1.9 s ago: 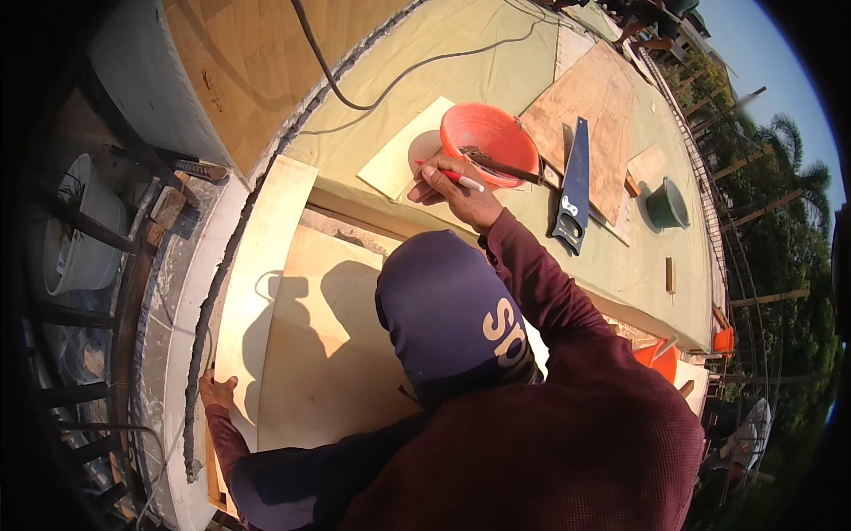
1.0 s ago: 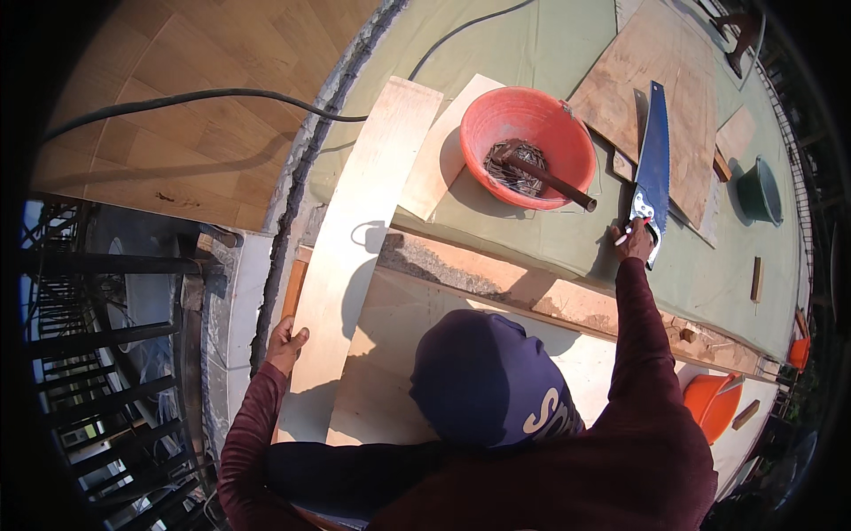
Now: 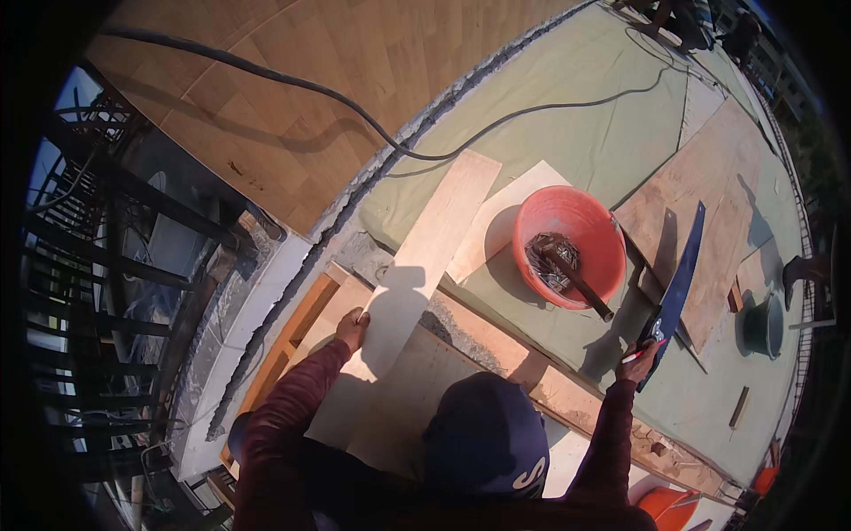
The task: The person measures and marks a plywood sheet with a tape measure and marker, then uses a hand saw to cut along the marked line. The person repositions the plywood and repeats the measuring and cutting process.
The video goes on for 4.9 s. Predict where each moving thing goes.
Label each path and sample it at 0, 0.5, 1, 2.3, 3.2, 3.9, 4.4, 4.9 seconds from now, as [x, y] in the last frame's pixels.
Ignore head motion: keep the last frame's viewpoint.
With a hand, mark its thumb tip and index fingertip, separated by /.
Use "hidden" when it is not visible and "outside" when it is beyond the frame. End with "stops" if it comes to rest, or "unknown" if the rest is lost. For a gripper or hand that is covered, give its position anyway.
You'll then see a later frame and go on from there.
red and white marker: [641, 352] [654, 371] [599, 392] [310, 392] [295, 262] [267, 224] [520, 360] [563, 456]
hand saw with black handle: [675, 292] [643, 219] [407, 298] [232, 283] [239, 220] [252, 218] stops
long narrow plywood strip: [403, 292] [420, 298] [421, 300] [410, 285] [410, 285] [410, 285] [406, 319] [412, 305]
left hand: [366, 313]/[367, 319] [396, 317]/[386, 304] [384, 320]/[379, 314] [216, 307]/[272, 272] [263, 229]/[273, 217] [357, 308]/[352, 292] [392, 343]/[370, 315] [385, 335]/[380, 332]
right hand: [635, 343]/[645, 343] [634, 361]/[650, 356] [556, 406]/[582, 383] [320, 396]/[299, 392] [267, 270]/[269, 236] [257, 233]/[258, 210] [496, 342]/[497, 338] [547, 459]/[547, 455]

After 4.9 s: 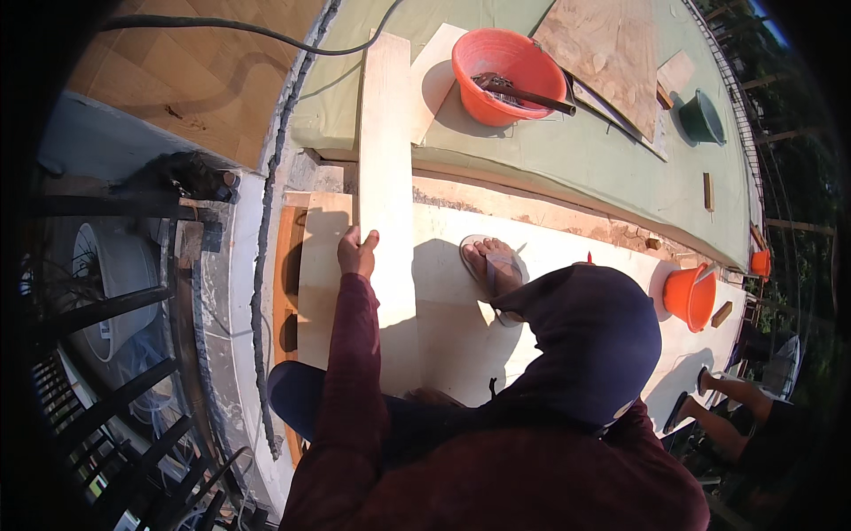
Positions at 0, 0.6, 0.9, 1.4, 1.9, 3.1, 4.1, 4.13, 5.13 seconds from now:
red and white marker: [589, 258] [703, 280] [771, 297] [720, 279] [644, 262] [647, 257] [644, 269] [645, 272] [630, 286]
long narrow plywood strip: [386, 186] [427, 223] [572, 156] [582, 177] [489, 234] [494, 224] [570, 241] [573, 240] [500, 257]
left hand: [372, 230]/[366, 233] [381, 159]/[398, 159] [440, 94]/[454, 90] [596, 201]/[589, 200] [550, 266]/[546, 273] [435, 244]/[386, 231] [393, 246]/[340, 240] [390, 244]/[337, 238] [376, 242]/[328, 228]
right hand: [579, 266]/[575, 264] [658, 309]/[650, 302] [779, 276]/[754, 247] [722, 256]/[719, 247] [641, 252]/[642, 249] [650, 249]/[646, 253] [636, 263]/[638, 256] [637, 265]/[641, 259] [628, 273]/[631, 276]

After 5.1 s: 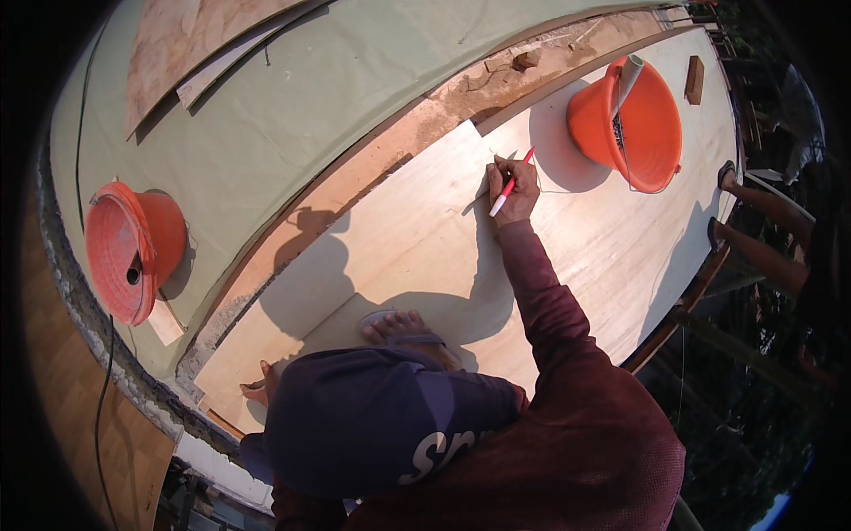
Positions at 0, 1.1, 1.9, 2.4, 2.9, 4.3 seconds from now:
red and white marker: [511, 183] [511, 177] [351, 229] [258, 298] [302, 338] [178, 309]
long narrow plywood strip: [352, 263] [345, 264] [268, 314] [239, 409] stops
left hand: [264, 360]/[236, 383] [269, 357]/[230, 363] [275, 345]/[240, 355] [221, 383]/[208, 357] [188, 410]/[188, 396] [169, 413]/[163, 396]
right hand: [493, 167]/[502, 168] [491, 163]/[495, 147] [306, 284]/[290, 274] [245, 368]/[267, 349] [276, 394]/[291, 378] [165, 396]/[163, 385]

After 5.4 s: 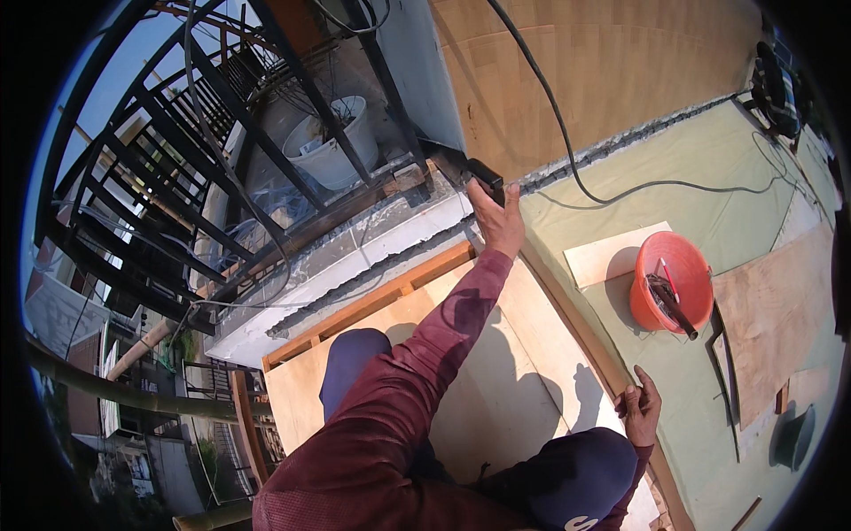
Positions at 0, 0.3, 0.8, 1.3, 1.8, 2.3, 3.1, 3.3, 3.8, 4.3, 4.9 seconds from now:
hand saw with black handle: [476, 177] [563, 296] [609, 375] [598, 347] [587, 368] [586, 362] [583, 365] [589, 361] [608, 286] [724, 328] [738, 460]
long narrow plywood strip: [558, 352] [558, 352] [558, 352] [573, 376] [568, 367] [568, 367] [582, 452] [586, 462] [572, 374] [567, 380] [577, 403]
left hand: [519, 186]/[481, 177] [638, 367]/[616, 340] [568, 451]/[588, 425] [525, 377]/[507, 327] [525, 379]/[506, 330] [520, 379]/[502, 332] [513, 341]/[504, 301] [508, 354]/[500, 311] [524, 374]/[510, 326] [513, 306]/[508, 275] [509, 311]/[499, 278]
right hand: [630, 386]/[633, 369] [635, 327]/[597, 333] [612, 372]/[597, 370] [610, 372]/[609, 385] [600, 375]/[599, 386] [602, 375]/[590, 367] [589, 394]/[587, 380] [598, 398]/[601, 382] [629, 313]/[618, 310] [711, 413]/[707, 397] outside

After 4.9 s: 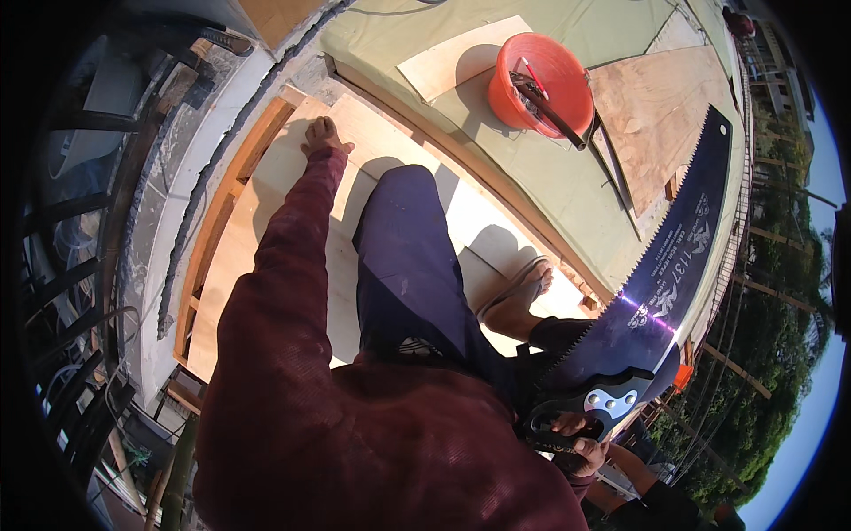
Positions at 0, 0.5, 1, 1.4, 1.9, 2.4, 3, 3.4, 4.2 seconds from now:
hand saw with black handle: [658, 285] [590, 197] [459, 142] [430, 155] [420, 158] [422, 152] [425, 157] [429, 156] [433, 154]
long narrow plywood strip: [465, 219] [461, 207] [448, 189] [432, 187] [425, 186] [427, 182] [424, 182] [431, 185] [432, 187]
left hand: [351, 146]/[327, 117] [342, 129]/[328, 120] [330, 113]/[324, 115] stops
right hand: [587, 429]/[612, 392] [643, 381]/[696, 299] [519, 222]/[530, 185] [496, 224]/[499, 183] [507, 226]/[493, 186] [508, 217]/[495, 184] [508, 220]/[494, 182] [505, 209]/[496, 180] [523, 216]/[509, 175]

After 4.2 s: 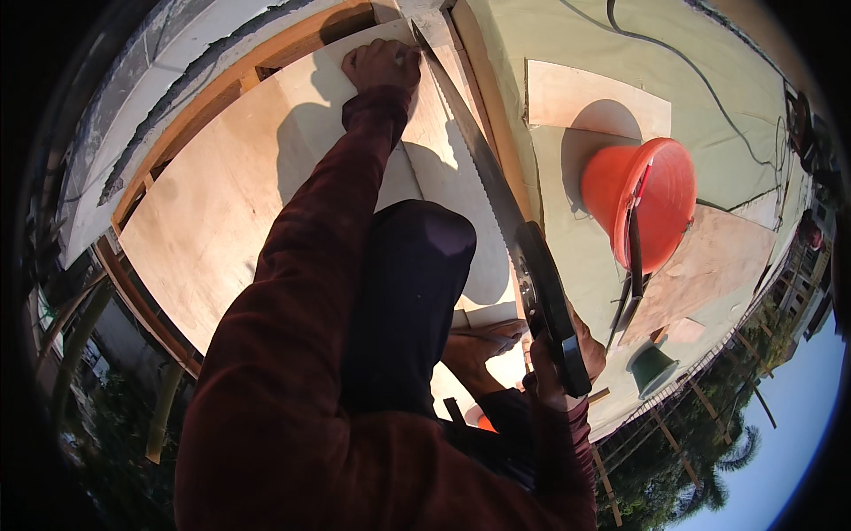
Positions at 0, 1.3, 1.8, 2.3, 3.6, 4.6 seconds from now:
hand saw with black handle: [499, 199] [496, 169] [513, 220] [497, 197] [479, 188] [500, 210]
long narrow plywood strip: [465, 206] [467, 200] [468, 208] [463, 211] [443, 202] [441, 199]
left hand: [416, 52]/[404, 53] [399, 46]/[390, 33] [397, 46]/[388, 34] [396, 44]/[388, 34] stops
right hand: [541, 336]/[561, 293] [537, 321]/[557, 274] [553, 332]/[564, 284] [543, 330]/[557, 277] [519, 356]/[545, 308] [528, 344]/[551, 293]

